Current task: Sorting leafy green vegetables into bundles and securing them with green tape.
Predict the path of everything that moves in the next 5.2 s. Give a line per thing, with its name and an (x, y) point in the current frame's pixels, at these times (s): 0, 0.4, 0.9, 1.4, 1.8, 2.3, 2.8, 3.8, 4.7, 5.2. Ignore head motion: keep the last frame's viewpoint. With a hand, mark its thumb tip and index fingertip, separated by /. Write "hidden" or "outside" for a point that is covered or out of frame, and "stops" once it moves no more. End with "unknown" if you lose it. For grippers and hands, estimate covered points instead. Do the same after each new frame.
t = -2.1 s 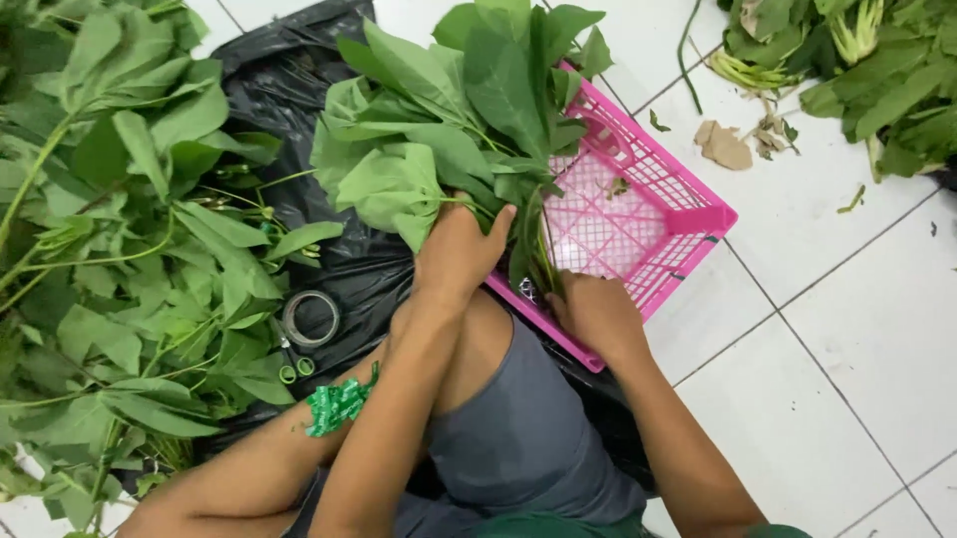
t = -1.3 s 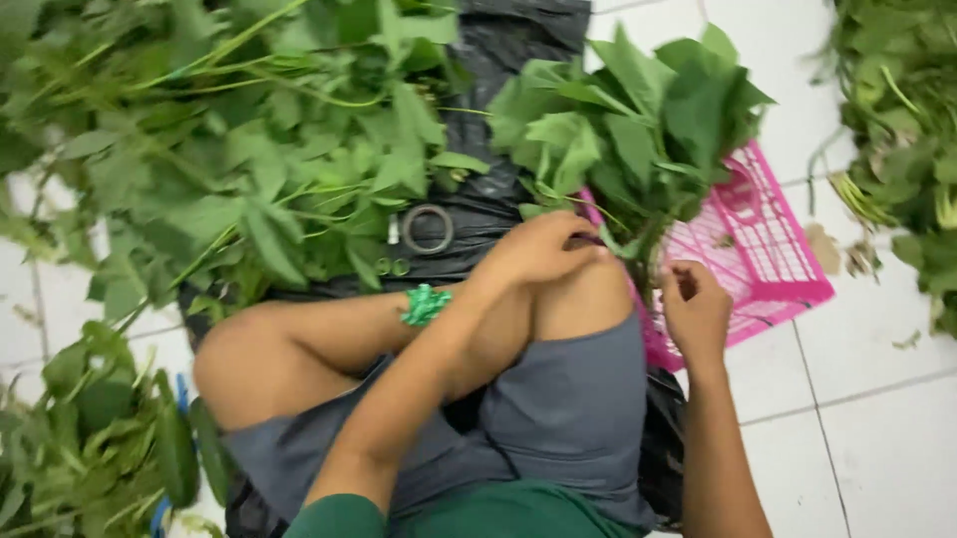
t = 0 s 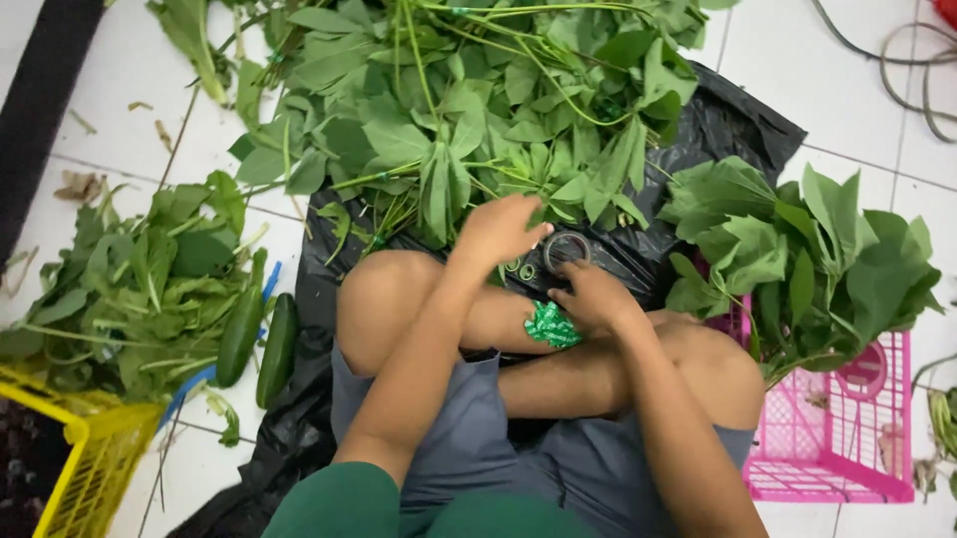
small bunch of long leafy stems: (419, 167) (419, 167) (452, 158) (458, 141) (459, 130) (494, 170) (545, 213) (647, 218) (700, 183) (615, 187)
small piece of green tape: hidden (372, 241) hidden hidden hidden hidden (536, 280) hidden hidden hidden
left hand: (544, 225)/(535, 210) (387, 162)/(367, 152) (422, 175)/(420, 179) (429, 162)/(428, 169) (425, 168)/(425, 181) (467, 239)/(470, 249) (491, 241)/(497, 261) (516, 202)/(500, 159) (581, 52)/(552, 93) (582, 263)/(581, 274)
right hand: (553, 292)/(559, 277) (504, 284)/(500, 277) (493, 263)/(485, 262) (487, 266)/(482, 262) (484, 267)/(478, 262) (507, 242)/(478, 249) (541, 268)/(533, 277) (659, 356)/(651, 286) (614, 242)/(614, 222) (576, 239)/(576, 238)

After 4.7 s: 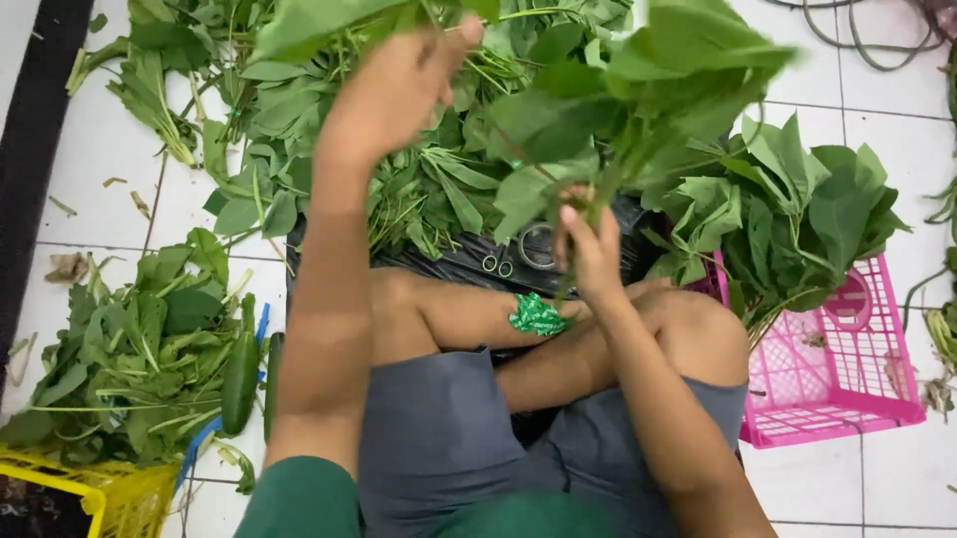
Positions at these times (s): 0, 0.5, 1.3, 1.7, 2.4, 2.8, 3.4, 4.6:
small bunch of long leafy stems: (621, 142) (563, 167) (564, 143) (561, 140) (560, 136) (555, 135) (563, 133) (571, 121)
small scissors: (499, 259) (499, 259) (523, 234) (519, 234) (518, 237) (527, 242) (533, 243) (552, 263)
left hand: (469, 42)/(464, 86) (544, 242)/(549, 255) (526, 211)/(525, 224) (527, 210)/(531, 219) (528, 205)/(524, 219) (520, 210)/(527, 216) (519, 201)/(529, 217) (532, 207)/(540, 223)
right hand: (562, 214)/(560, 197) (535, 222)/(538, 222) (511, 263)/(512, 250) (510, 261)/(508, 250) (512, 262)/(509, 251) (524, 264)/(536, 249) (528, 265)/(543, 258) (543, 283)/(541, 278)

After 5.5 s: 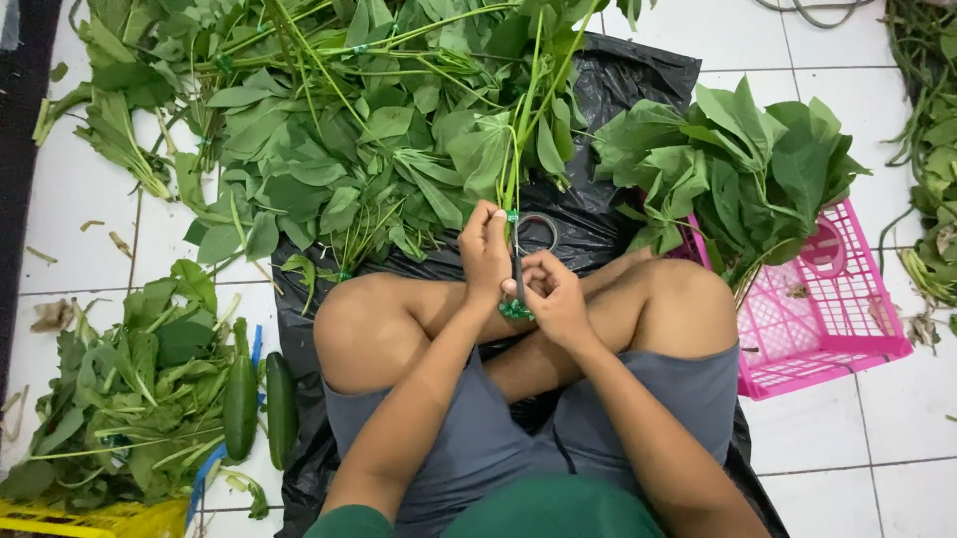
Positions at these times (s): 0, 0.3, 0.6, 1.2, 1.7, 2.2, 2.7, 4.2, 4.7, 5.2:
small bunch of long leafy stems: (523, 127) (513, 128) (502, 121) (518, 129) (539, 138) (555, 146) (568, 147) (558, 146) stops
small scissors: (517, 266) (516, 262) (532, 248) (539, 236) (547, 224) stops
small piece of green tape: (511, 217) (506, 215) (494, 208) (500, 210) (510, 216) (521, 217) (532, 218) (544, 223) (550, 234) (549, 237)
left hand: (501, 214)/(506, 230) (494, 211)/(501, 227) (502, 215)/(493, 218) (489, 207)/(503, 220) (499, 210)/(505, 218) (528, 216)/(521, 227) (543, 225)/(523, 228) (536, 231)/(536, 211) (543, 233)/(549, 222) (537, 237)/(551, 228)
right hand: (505, 283)/(514, 269) (507, 282)/(515, 267) (519, 261)/(539, 251) (527, 265)/(532, 252) (526, 249)/(523, 240) (525, 249)/(532, 234) (530, 250)/(540, 234) (541, 248)/(545, 236) (556, 250)/(556, 239) (545, 248)/(559, 240)

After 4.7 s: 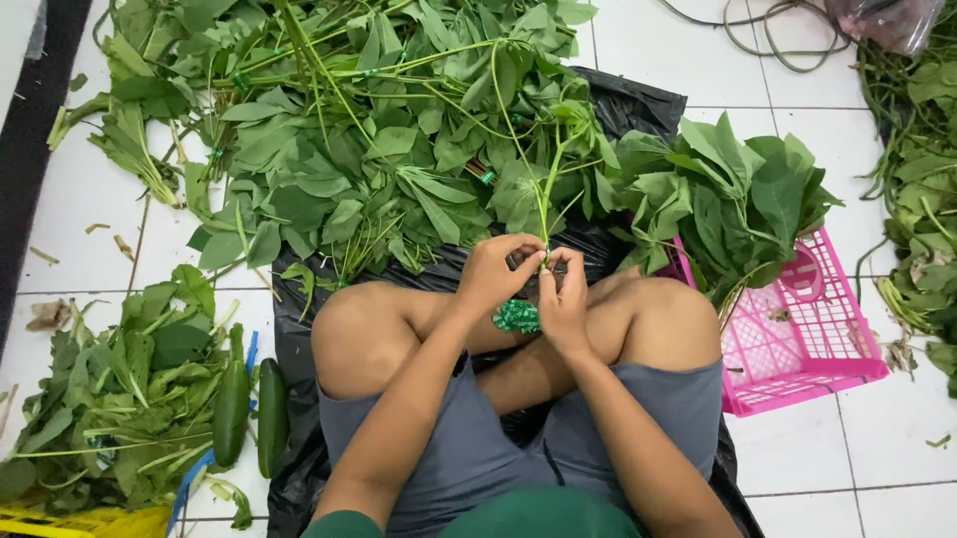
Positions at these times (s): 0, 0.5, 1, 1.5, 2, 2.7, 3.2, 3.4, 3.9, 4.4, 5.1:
small bunch of long leafy stems: (550, 176) (549, 178) (531, 175) (535, 173) (539, 169) (568, 184) (571, 180) (561, 182) (544, 167) (542, 176) (537, 183)
small piece of green tape: (544, 254) (543, 256) (541, 253) (543, 248) (543, 249) (540, 251) (543, 259) (540, 260) (538, 260) (536, 254) (504, 304)
left hand: (538, 252)/(544, 242) (532, 255)/(545, 247) (535, 254)/(540, 246) (537, 238)/(523, 240) (540, 235)/(539, 250) (533, 234)/(543, 246) (533, 233)/(539, 243) (535, 237)/(539, 244) (514, 224)/(520, 227) (516, 231)/(521, 228) (509, 249)/(495, 271)
right hand: (550, 270)/(549, 259) (539, 268)/(552, 260) (534, 269)/(546, 261) (549, 260)/(548, 255) (548, 259)/(551, 244) (541, 262)/(547, 243) (535, 265)/(542, 266) (531, 265)/(541, 270) (537, 259)/(550, 257) (540, 260)/(545, 253) (513, 307)/(509, 299)

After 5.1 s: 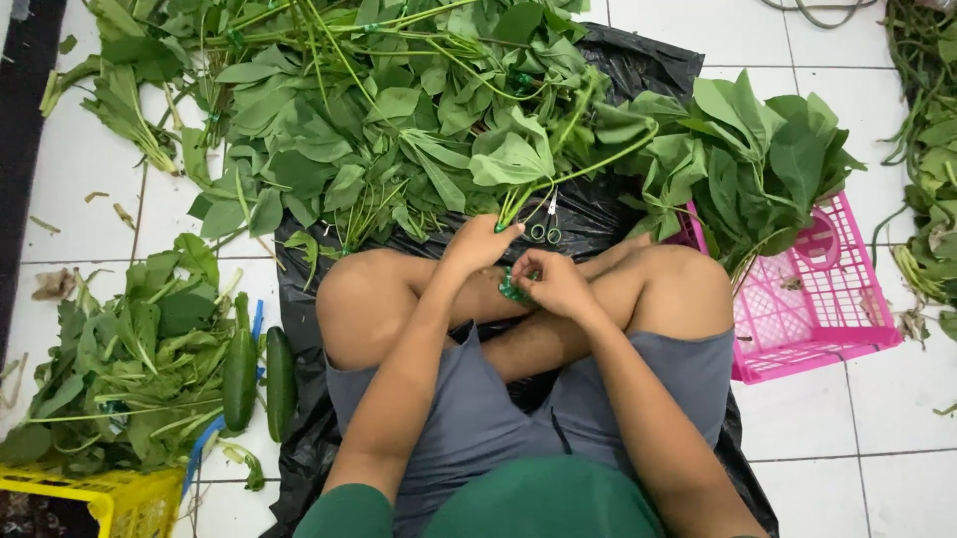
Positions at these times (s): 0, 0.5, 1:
left hand: (516, 223)/(501, 246) (510, 197)/(513, 234) (509, 207)/(522, 213)
right hand: (520, 283)/(515, 275) (518, 285)/(528, 273) (534, 245)/(534, 236)

